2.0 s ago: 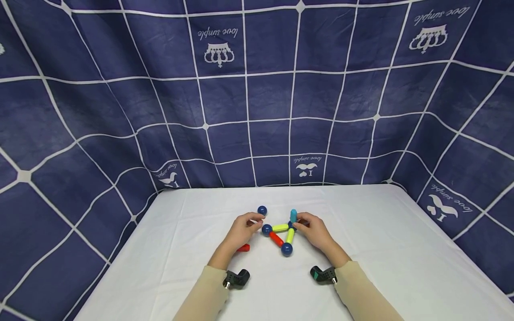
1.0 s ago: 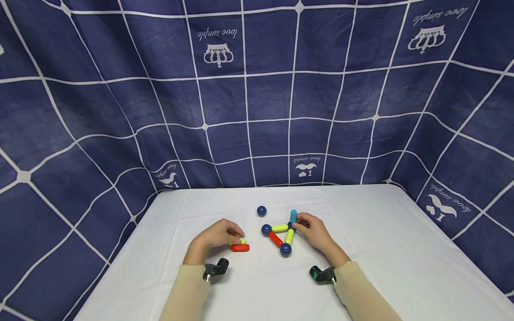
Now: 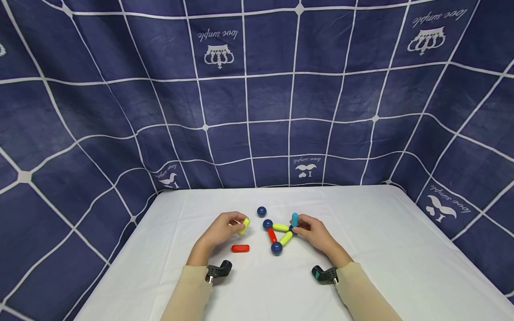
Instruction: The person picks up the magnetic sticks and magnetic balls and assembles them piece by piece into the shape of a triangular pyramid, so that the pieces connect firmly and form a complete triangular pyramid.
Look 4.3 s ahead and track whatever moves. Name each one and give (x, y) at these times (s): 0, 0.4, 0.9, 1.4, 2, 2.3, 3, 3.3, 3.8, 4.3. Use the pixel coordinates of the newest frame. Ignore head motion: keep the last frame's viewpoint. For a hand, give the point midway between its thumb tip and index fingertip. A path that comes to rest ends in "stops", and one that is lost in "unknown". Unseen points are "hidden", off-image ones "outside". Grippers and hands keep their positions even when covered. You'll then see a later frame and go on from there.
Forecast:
yellow magnetic stick: (244, 226) (252, 218) (261, 213) (266, 214) (267, 215) (270, 213) (273, 211) stops
red magnetic stick: (240, 248) (240, 248) (240, 248) (240, 248) (240, 248) (240, 248) (244, 245) (246, 240) (253, 230) (261, 229)
left hand: (243, 226) (249, 220) (257, 214) (264, 215) (257, 228) (250, 242) (243, 253) (245, 245) (249, 232) (258, 230)

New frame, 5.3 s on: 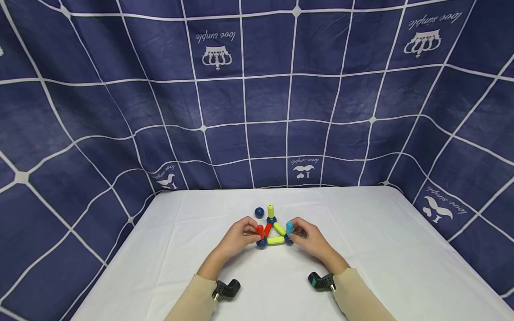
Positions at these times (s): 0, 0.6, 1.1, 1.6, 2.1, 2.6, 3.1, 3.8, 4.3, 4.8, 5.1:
right hand: (286, 235) (283, 235) (282, 235) (282, 235) (285, 218) (271, 206) (268, 209) (269, 216) (270, 216) (280, 217) (286, 228)

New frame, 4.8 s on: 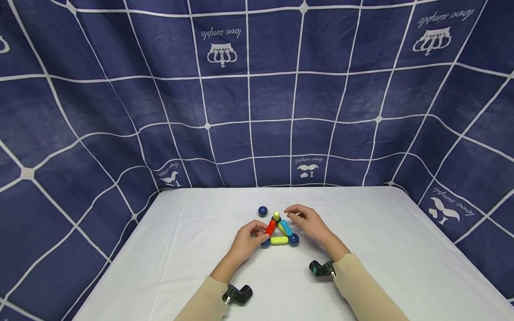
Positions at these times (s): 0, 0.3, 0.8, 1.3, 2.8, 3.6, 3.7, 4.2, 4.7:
dark blue magnetic ball: (263, 211) (263, 211) (263, 211) (263, 211) (264, 211) (275, 211) (276, 212) (276, 216) (278, 217)
left hand: (266, 235) (265, 235) (263, 232) (258, 215) (262, 213) (273, 213) (274, 213) (275, 217) (277, 218)
right hand: (284, 216) (290, 227) (289, 237) (290, 238) (289, 239) (289, 238) (289, 238) (289, 238) (288, 234)

